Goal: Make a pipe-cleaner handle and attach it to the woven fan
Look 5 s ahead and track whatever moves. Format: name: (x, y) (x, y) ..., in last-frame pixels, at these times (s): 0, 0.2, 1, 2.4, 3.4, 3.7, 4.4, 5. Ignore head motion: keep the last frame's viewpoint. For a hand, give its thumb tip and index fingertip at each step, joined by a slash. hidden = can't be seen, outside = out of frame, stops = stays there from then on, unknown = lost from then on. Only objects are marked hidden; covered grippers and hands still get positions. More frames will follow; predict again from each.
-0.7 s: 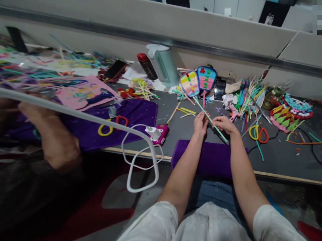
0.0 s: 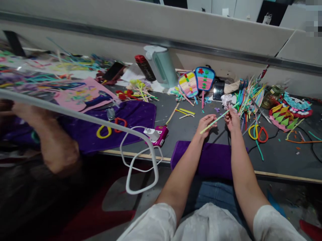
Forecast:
green and yellow pipe-cleaner handle: (214, 122) (219, 132) (217, 128) (217, 132) (217, 134) (217, 134) (218, 137) (217, 142)
left hand: (215, 117)/(215, 116) (218, 119)/(220, 122) (221, 122)/(220, 123) (218, 118)/(216, 121) (219, 120)/(220, 123) (218, 119)/(220, 122) (221, 120)/(222, 123) (221, 119)/(220, 122)
right hand: (228, 107)/(228, 111) (224, 109)/(224, 114) (221, 111)/(222, 114) (218, 112)/(218, 116) (217, 112)/(219, 117) stops

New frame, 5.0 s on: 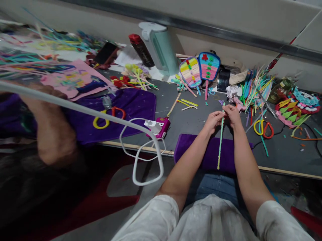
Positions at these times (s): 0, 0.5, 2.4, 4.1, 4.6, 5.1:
left hand: (226, 113)/(225, 116) (227, 114)/(227, 116) (216, 112)/(214, 110) (221, 119)/(220, 112) unknown
right hand: (223, 105)/(226, 111) (226, 103)/(227, 109) (229, 108)/(227, 107) (231, 108)/(228, 105) (221, 114)/(220, 112) (227, 108)/(224, 108)

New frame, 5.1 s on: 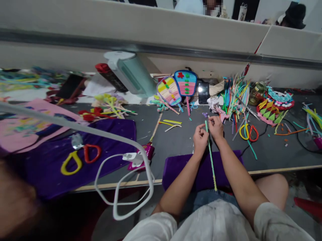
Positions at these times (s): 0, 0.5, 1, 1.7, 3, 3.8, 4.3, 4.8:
left hand: (208, 131)/(206, 126) (201, 132)/(199, 124) (206, 134)/(205, 126) (202, 132)/(202, 128) (201, 131)/(202, 128) (201, 132)/(202, 129) (202, 132)/(202, 129) (198, 125)/(199, 125)
right hand: (211, 121)/(208, 120) (209, 119)/(206, 118) (226, 111)/(224, 110) (244, 102)/(243, 101) (230, 91)/(229, 91) (235, 77)/(233, 79) (247, 43)/(243, 44) (253, 38)/(250, 46)

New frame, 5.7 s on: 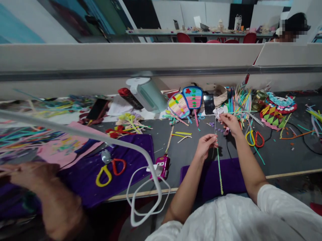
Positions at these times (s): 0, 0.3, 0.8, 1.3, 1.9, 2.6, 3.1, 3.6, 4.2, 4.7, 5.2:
thin pale stick: (217, 129) (219, 128) (206, 142) (207, 143) (207, 143) (207, 136) (203, 141) (204, 147) (200, 129) (210, 136) (206, 121)
thin pale stick: hidden hidden hidden hidden (245, 107) (209, 124) (200, 128) (207, 117) (202, 126) (210, 136) (206, 121)
left hand: (217, 137)/(217, 137) (216, 136)/(216, 137) (204, 138)/(204, 137) (205, 139)/(206, 138) (206, 139)/(206, 138) (209, 139)/(210, 138) (205, 136)/(205, 137) (206, 136)/(207, 136) (200, 118)/(200, 119) stops
right hand: (221, 116)/(221, 117) (222, 120)/(221, 120) (249, 103)/(248, 103) (249, 108)/(247, 108) (247, 107)/(246, 108) (209, 123)/(207, 122) (201, 127)/(199, 130) (204, 124)/(204, 124) (201, 131)/(200, 131) (203, 125)/(198, 123) (215, 117)/(213, 118)

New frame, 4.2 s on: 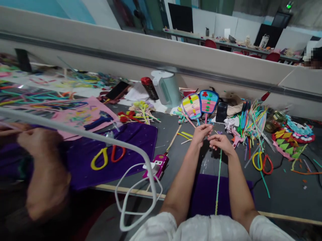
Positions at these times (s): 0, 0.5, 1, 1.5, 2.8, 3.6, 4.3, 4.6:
thin pale stick: (210, 137) (218, 148) (218, 130) (217, 126) (217, 130) stops
thin pale stick: (212, 135) (218, 148) (218, 130) (217, 126) (217, 130) stops
left hand: (213, 126)/(212, 126) (212, 125)/(211, 125) (211, 125)/(209, 127) (208, 128)/(208, 124) (207, 132)/(211, 130) (210, 131)/(209, 130) (209, 131)/(208, 130) (208, 130)/(206, 129)
right hand: (211, 140)/(209, 139) (214, 134)/(209, 130) (228, 129)/(225, 129) (231, 128)/(229, 129) (225, 131)/(225, 128) (228, 131)/(227, 131) (225, 132)/(224, 132) (226, 131)/(225, 132)

